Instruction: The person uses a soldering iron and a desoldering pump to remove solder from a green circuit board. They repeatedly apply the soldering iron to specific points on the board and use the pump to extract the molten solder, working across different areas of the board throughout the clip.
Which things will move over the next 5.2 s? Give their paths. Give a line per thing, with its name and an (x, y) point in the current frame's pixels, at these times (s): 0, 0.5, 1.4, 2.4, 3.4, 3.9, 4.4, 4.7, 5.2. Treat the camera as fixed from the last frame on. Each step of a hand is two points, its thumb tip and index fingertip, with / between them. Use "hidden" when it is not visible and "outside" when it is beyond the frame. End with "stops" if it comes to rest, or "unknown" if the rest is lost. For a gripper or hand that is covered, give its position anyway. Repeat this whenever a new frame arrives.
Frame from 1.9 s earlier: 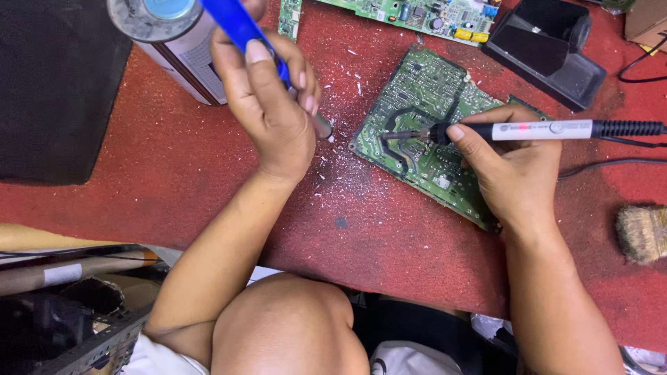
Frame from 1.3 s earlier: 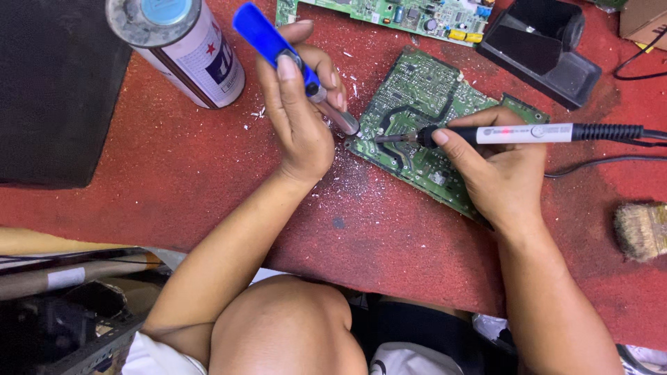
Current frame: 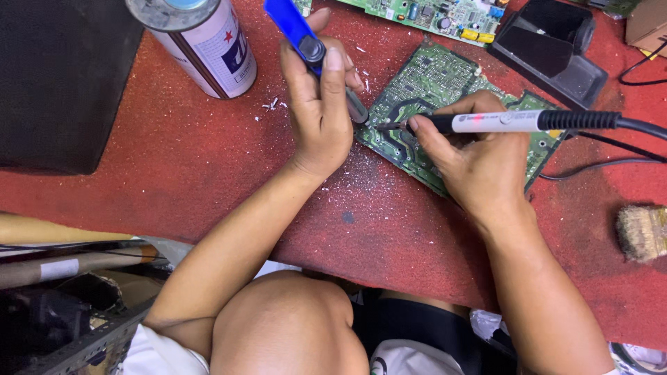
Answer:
blue and silver desoldering pump: (318, 60) (314, 62) (312, 62) (363, 14) (386, 91) (344, 44) (365, 60) stops
white and black soldering iron: (479, 122) (481, 122) (484, 140) (579, 200) (584, 118) (621, 165) (541, 174) (535, 168) (531, 166)
green circuit board with black traces: (459, 125) (457, 126) (456, 126) (462, 134) (469, 114) stops
left hand: (332, 56)/(324, 20) (336, 59)/(316, 19) (333, 58)/(313, 21) (392, 21)/(391, 10) (391, 108)/(380, 118) (357, 28)/outside (386, 66)/(361, 6) stops
right hand: (416, 119)/(442, 120) (418, 116)/(444, 122) (425, 125)/(445, 138) (538, 163)/(553, 151) (566, 99)/(588, 64) (593, 141)/(571, 130) (508, 161)/(508, 156) (498, 153)/(498, 151) (495, 151)/(494, 149)

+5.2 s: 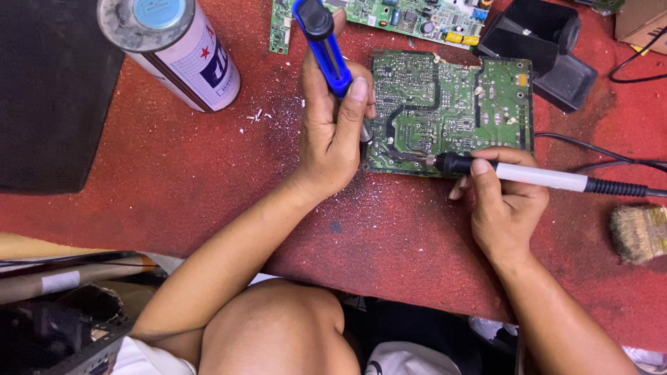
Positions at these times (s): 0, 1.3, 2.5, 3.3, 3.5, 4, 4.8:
blue and silver desoldering pump: (338, 77) (324, 72) (296, 86) (301, 90) (302, 91) (306, 92) (423, 104)
white and black soldering iron: (516, 173) (474, 122) (497, 132) (509, 133) (508, 134) (508, 135) (561, 128)
left hand: (360, 82)/(336, 23) (343, 76)/(317, 21) (308, 86)/(288, 43) (315, 92)/(291, 45) (317, 93)/(294, 46) (322, 95)/(298, 47) (427, 135)/(427, 81)
right hand: (480, 159)/(479, 156) (421, 122)/(426, 130) (446, 127)/(451, 136) (463, 122)/(473, 139) (462, 123)/(470, 141) (463, 123)/(470, 145) (540, 108)/(525, 126)

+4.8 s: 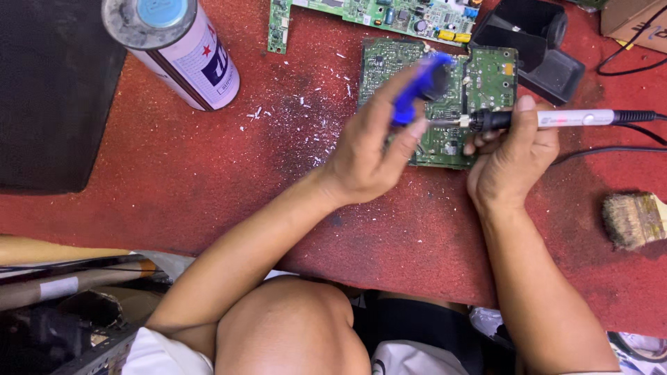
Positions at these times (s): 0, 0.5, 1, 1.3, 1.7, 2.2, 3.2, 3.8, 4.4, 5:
blue and silver desoldering pump: (415, 96) (283, 98) (291, 74) (320, 82) (324, 83) (324, 83) (324, 82) (318, 80) (296, 77) (290, 76)
white and black soldering iron: (547, 119) (546, 117) (530, 120) (516, 123) (506, 125) (503, 125) (500, 129) (465, 154) (468, 149) (481, 152)
left hand: (419, 127)/(418, 74) (258, 77)/(312, 116) (277, 58)/(294, 21) (311, 73)/(341, 55) (319, 78)/(344, 56) (319, 79)/(345, 57) (319, 79)/(346, 57) (313, 75)/(342, 56) (290, 72)/(312, 48) (314, 72)/(298, 40)
right hand: (527, 100)/(513, 118) (531, 97)/(518, 109) (503, 104)/(496, 121) (482, 110)/(480, 126) (469, 113)/(471, 124) (467, 113)/(469, 124) (461, 117)/(463, 126) (420, 133)/(432, 148) (422, 132)/(435, 145) (435, 134)/(443, 140)

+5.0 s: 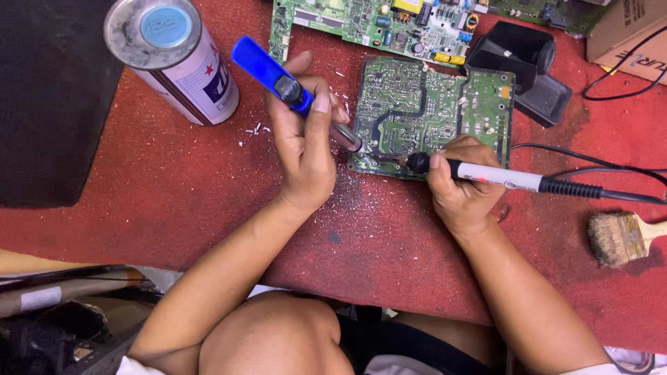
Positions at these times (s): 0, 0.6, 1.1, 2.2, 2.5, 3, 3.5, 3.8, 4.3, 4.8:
blue and silver desoldering pump: (297, 98) (306, 95) (308, 96) (307, 95) (311, 96) (313, 96) (372, 88) (286, 106) (277, 88) (304, 89)
white and black soldering iron: (479, 173) (481, 166) (483, 163) (483, 159) (484, 158) (487, 154) (525, 142) (508, 147) (501, 154) (499, 154)
left hand: (321, 95)/(306, 63) (328, 96)/(316, 62) (330, 98)/(317, 63) (328, 96)/(315, 62) (332, 97)/(320, 64) (335, 98)/(324, 63) (391, 111)/(392, 71) (261, 100)/(308, 131) (261, 73)/(280, 51) (289, 81)/(313, 63)
right hand: (435, 154)/(442, 160) (439, 148)/(448, 158) (440, 146)/(447, 157) (442, 142)/(447, 155) (444, 140)/(445, 156) (447, 138)/(454, 152) (491, 123)/(489, 138) (473, 131)/(474, 146) (464, 138)/(465, 151) (463, 137)/(463, 151)

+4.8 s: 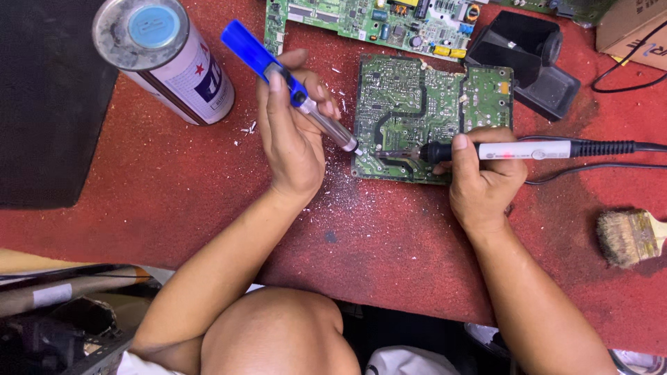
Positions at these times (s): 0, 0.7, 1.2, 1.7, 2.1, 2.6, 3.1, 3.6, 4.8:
blue and silver desoldering pump: (292, 89) (285, 88) (285, 89) (283, 87) (280, 84) (270, 86) (271, 88) (274, 90) (342, 95)
white and black soldering iron: (498, 151) (497, 153) (499, 152) (484, 153) (467, 136) (445, 127) (446, 123) (447, 122) (526, 143)
left hand: (275, 81)/(301, 61) (265, 73)/(282, 55) (265, 74)/(282, 55) (265, 73)/(281, 54) (274, 75)/(282, 51) (288, 77)/(268, 47) (286, 81)/(269, 54) (290, 84)/(273, 56) (373, 118)/(370, 93)
right hand: (461, 134)/(461, 148) (461, 135)/(458, 150) (464, 135)/(460, 152) (444, 137)/(447, 149) (422, 124)/(429, 143) (398, 121)/(410, 141) (397, 118)/(414, 143) (399, 119)/(416, 140) (479, 128)/(481, 136)

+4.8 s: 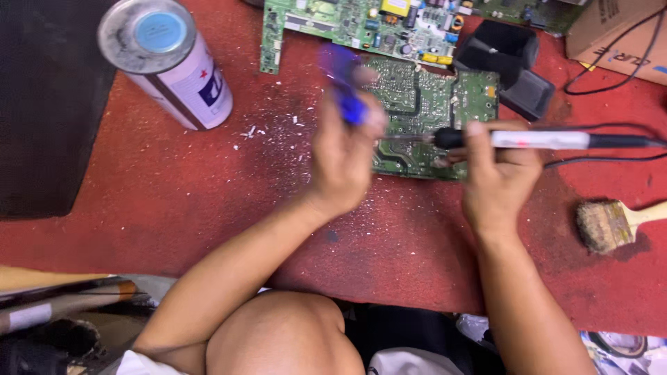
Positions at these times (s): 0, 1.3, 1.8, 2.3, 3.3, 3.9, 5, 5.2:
blue and silver desoldering pump: (347, 96) (261, 86) (289, 96) (299, 108) (295, 100) (288, 89) (292, 93) (292, 94)
white and black soldering iron: (513, 140) (497, 177) (523, 172) (483, 178) (473, 177) (454, 153) (464, 156) (467, 155)
left hand: (377, 117)/(373, 94) (274, 86)/(265, 55) (309, 99)/(298, 68) (316, 112)/(301, 74) (316, 104)/(304, 67) (304, 92)/(293, 59) (311, 97)/(297, 62) (312, 97)/(295, 60)
right hand: (469, 128)/(472, 135) (461, 164)/(464, 157) (500, 158)/(499, 156) (451, 165)/(453, 158) (436, 162)/(441, 157) (412, 141)/(418, 147) (422, 141)/(427, 145) (426, 140)/(428, 146)

